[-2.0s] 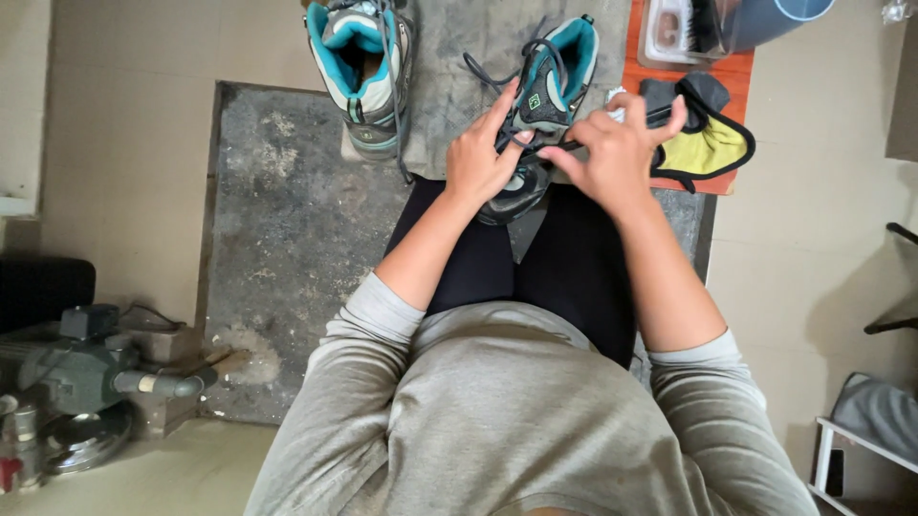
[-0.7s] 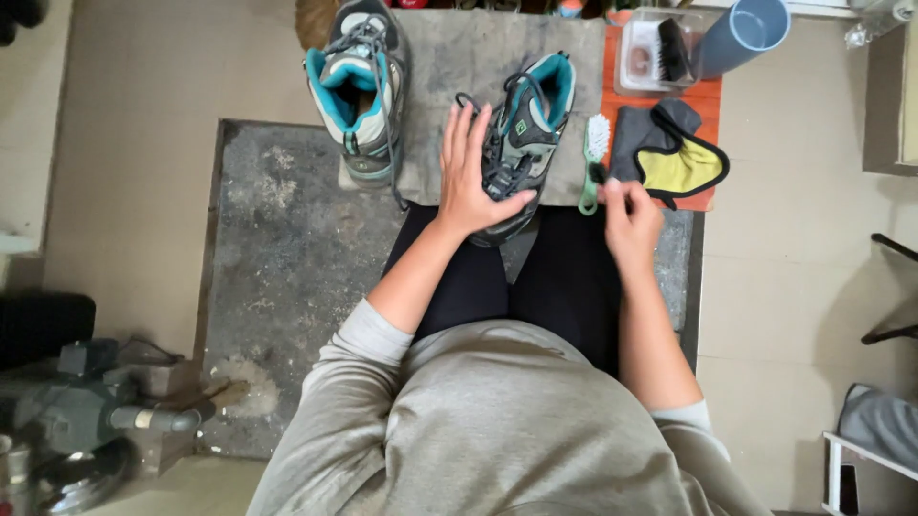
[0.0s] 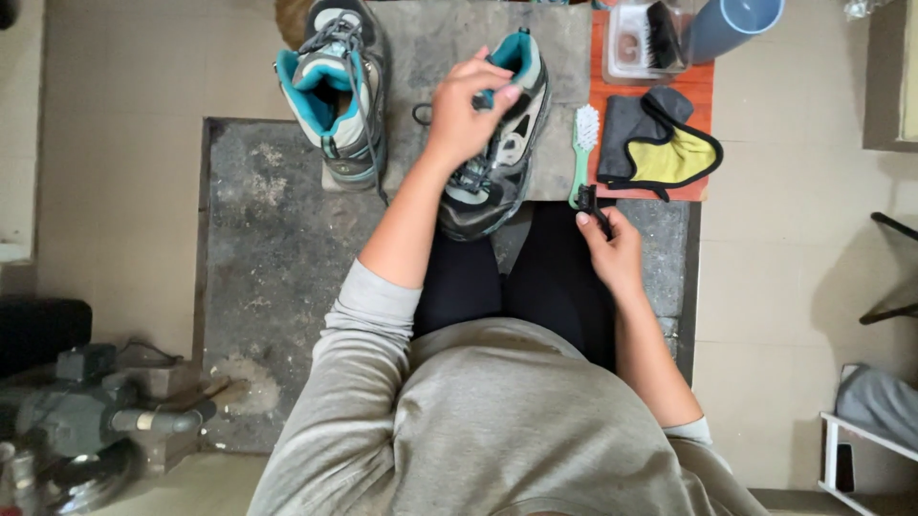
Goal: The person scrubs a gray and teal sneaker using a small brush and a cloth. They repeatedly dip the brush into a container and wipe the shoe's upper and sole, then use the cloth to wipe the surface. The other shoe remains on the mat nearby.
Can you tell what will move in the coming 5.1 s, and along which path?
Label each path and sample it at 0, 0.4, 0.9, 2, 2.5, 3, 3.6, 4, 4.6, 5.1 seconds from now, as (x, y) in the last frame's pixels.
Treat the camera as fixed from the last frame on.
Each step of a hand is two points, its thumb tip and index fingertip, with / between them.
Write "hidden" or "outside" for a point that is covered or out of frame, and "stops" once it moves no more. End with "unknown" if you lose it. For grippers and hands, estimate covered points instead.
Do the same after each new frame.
gray and teal sneaker: (496, 140) (468, 119) (476, 121) (485, 115) (488, 107) (486, 114) (486, 114) outside outside (512, 17)
slim black brush: (600, 216) (588, 201) (575, 176) (544, 140) (548, 143) (547, 138) (607, 135) (637, 118) (633, 127) (661, 126)
left hand: (515, 90)/(515, 88) (447, 60)/(447, 66) (484, 80)/(465, 64) (492, 72)/(470, 77) (497, 61)/(479, 50) (495, 63)/(478, 59) (503, 33)/(479, 46) outside outside outside/(433, 3)
right hand: (583, 216)/(591, 231) (569, 203)/(584, 197) (567, 180)/(569, 169) (504, 161)/(555, 107) (507, 164)/(557, 108) (504, 163)/(553, 107) (580, 142)/(610, 112) (606, 127)/(635, 98) (608, 131)/(624, 114) (637, 130)/(655, 113)

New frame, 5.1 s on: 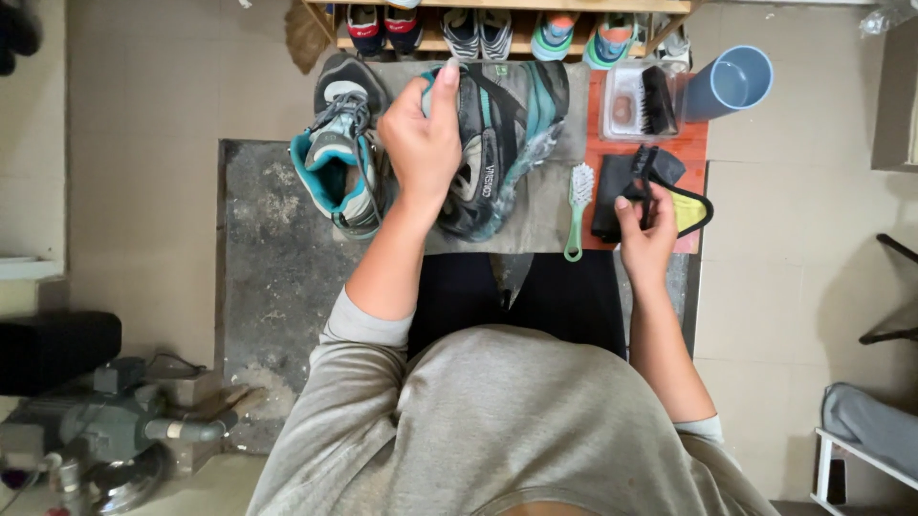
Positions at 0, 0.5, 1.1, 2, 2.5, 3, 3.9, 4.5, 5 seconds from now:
gray and teal sneaker: (495, 143) (481, 143) (482, 171) (500, 160) (504, 158) stops
slim black brush: (645, 198) (639, 166) (645, 129) (610, 109) (608, 108) (608, 102) (589, 139) (607, 145) (612, 135)
left hand: (449, 73)/(424, 129) (455, 69)/(421, 70) (514, 110)/(445, 75) (542, 95)/(494, 87) (546, 95)/(497, 89) (545, 95)/(497, 94) (541, 94)/(495, 92) (541, 92)/(492, 81) (541, 92)/(492, 82)
right hand: (623, 201)/(640, 184) (631, 178)/(651, 149) (647, 134)/(649, 132) (547, 138)/(599, 127) (537, 141)/(578, 127) (551, 127)/(590, 117) (524, 168)/(563, 155) (548, 145)/(589, 145) (606, 136)/(621, 141)

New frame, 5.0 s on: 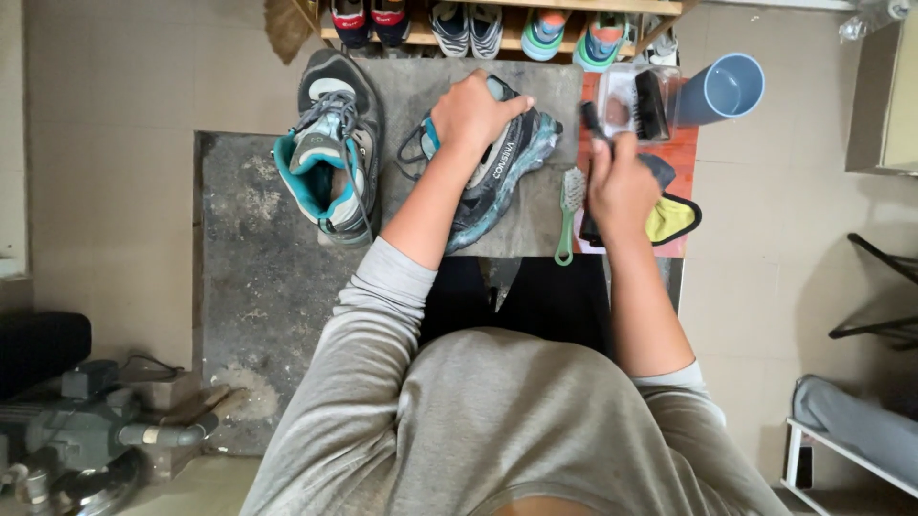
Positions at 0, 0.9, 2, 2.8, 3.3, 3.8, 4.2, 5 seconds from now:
gray and teal sneaker: (498, 161) (494, 165) (486, 157) (490, 158) (492, 157) (494, 160) (495, 159) (498, 181)
slim black brush: (605, 143) (595, 155) (591, 148) (590, 166) (545, 201) (586, 165) (564, 185) (589, 220)
left hand: (535, 98)/(485, 85) (534, 98)/(485, 88) (524, 96)/(470, 76) (529, 98)/(474, 84) (540, 106)/(476, 81) (541, 106)/(475, 76) (543, 110)/(480, 75) (550, 114)/(496, 93)
right hand: (600, 145)/(615, 150) (578, 147)/(589, 151) (571, 140)/(586, 145) (549, 157)/(572, 151) (519, 197)/(541, 194) (557, 156)/(577, 158) (538, 177)/(559, 181) (574, 215)/(576, 211)

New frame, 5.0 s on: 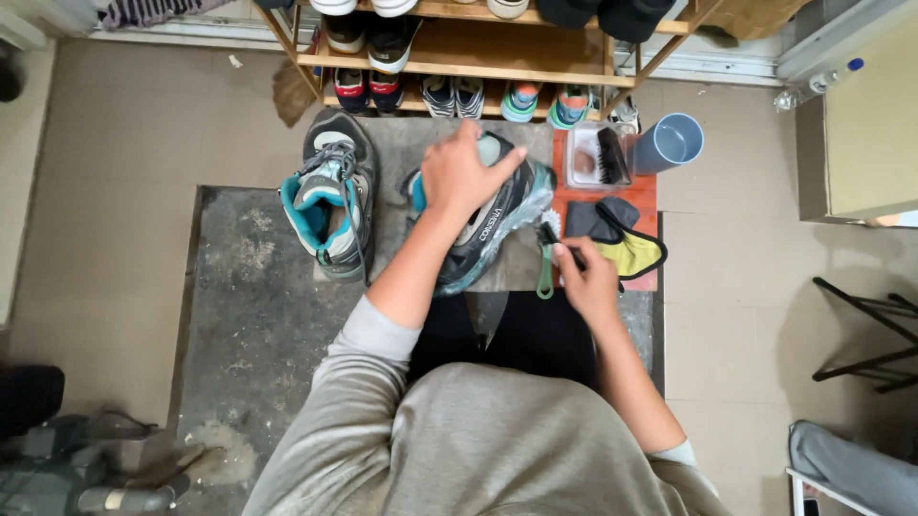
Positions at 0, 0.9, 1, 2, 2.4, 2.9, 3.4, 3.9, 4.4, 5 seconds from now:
gray and teal sneaker: (485, 215) (492, 235) (491, 241) (498, 244) (507, 243) (515, 245) (498, 241) (518, 260) (512, 285) (506, 293)
slim black brush: (568, 252) (568, 277) (563, 279) (557, 271) (563, 269) (570, 261) (558, 263) (594, 258) (639, 237) (588, 268)
left hand: (528, 158)/(482, 142) (512, 250)/(472, 209) (512, 255)/(468, 214) (513, 250)/(469, 220) (524, 254)/(480, 224) (527, 261)/(487, 230) (508, 253)/(465, 221) (534, 273)/(501, 234) (522, 283)/(516, 244) (518, 295)/(522, 258)
right hand: (555, 248)/(556, 245) (563, 278)/(566, 259) (567, 280)/(564, 263) (553, 263)/(553, 254) (559, 261)/(561, 251) (566, 258)/(569, 245) (558, 265)/(559, 256) (594, 253)/(594, 242) (553, 286)/(592, 270) (535, 322)/(568, 298)

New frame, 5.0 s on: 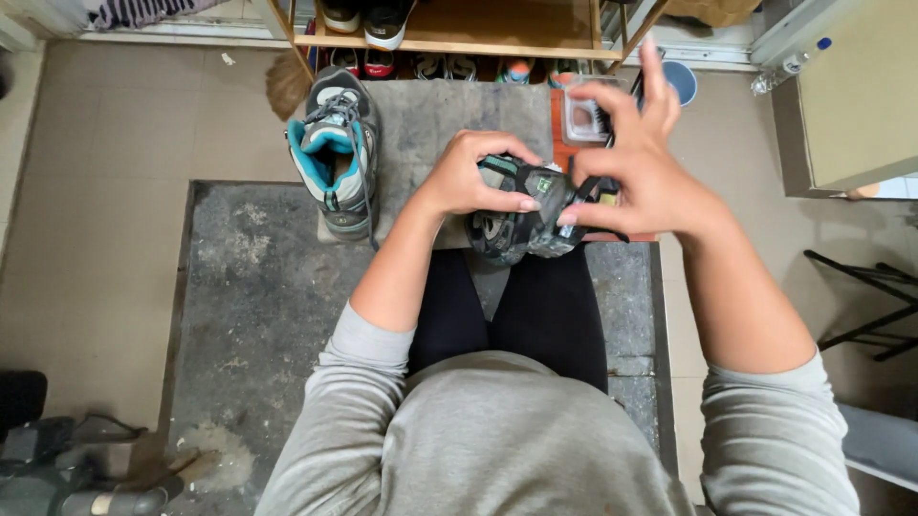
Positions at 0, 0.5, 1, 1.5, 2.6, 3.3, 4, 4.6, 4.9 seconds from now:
slim black brush: (610, 155) (635, 145) (658, 131) (663, 140) (691, 128) (642, 156) (640, 161) (636, 168) (605, 188)
left hand: (537, 205)/(538, 167) (535, 209)/(540, 169) (534, 206)/(538, 170) (533, 205)/(535, 169) (533, 184)/(534, 153) (523, 201)/(527, 165) (521, 209)/(529, 173) (510, 228)/(526, 186) (488, 205)/(510, 159)
right hand: (559, 216)/(589, 196) (580, 183)/(611, 169) (596, 163)/(634, 161) (598, 179)/(633, 169) (596, 176)/(648, 155) (578, 211)/(607, 194) (594, 175)/(621, 185) (579, 191)/(608, 199) (576, 171)/(600, 200)

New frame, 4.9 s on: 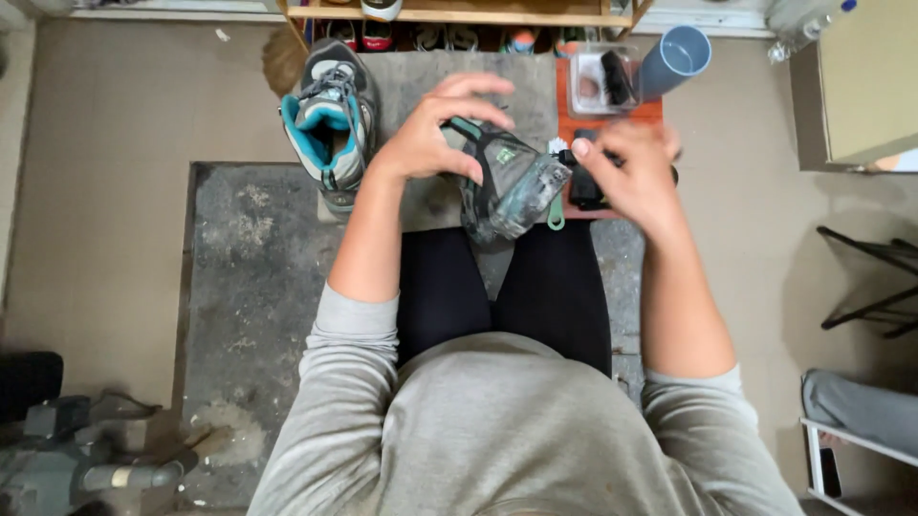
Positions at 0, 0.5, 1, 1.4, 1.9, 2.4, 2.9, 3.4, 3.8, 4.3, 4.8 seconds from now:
gray and teal sneaker: (506, 179) (459, 169) (477, 142) (499, 135) (523, 131) (530, 139) (532, 140) (525, 134) (515, 127) (510, 127) (473, 132)
slim black brush: (610, 161) (522, 186) (569, 161) (613, 169) (627, 171) (663, 160) (659, 157) (632, 182) (647, 173) (621, 174) (560, 159)
left hand: (485, 179)/(509, 130) (479, 142)/(440, 112) (464, 131)/(440, 122) (507, 123)/(484, 108) (543, 129)/(523, 114) (548, 132)/(527, 119) (554, 136)/(528, 126) (540, 127)/(518, 116) (518, 111)/(496, 98) (506, 110)/(486, 97) (447, 118)/(431, 111)
right hand: (579, 142)/(604, 173) (521, 168)/(536, 205) (538, 153)/(552, 168) (523, 184)/(574, 181) (528, 197)/(575, 184) (571, 169)/(625, 166) (560, 171)/(615, 175) (554, 191)/(603, 189) (547, 184)/(601, 174) (526, 206)/(580, 197) (522, 151)/(550, 170)

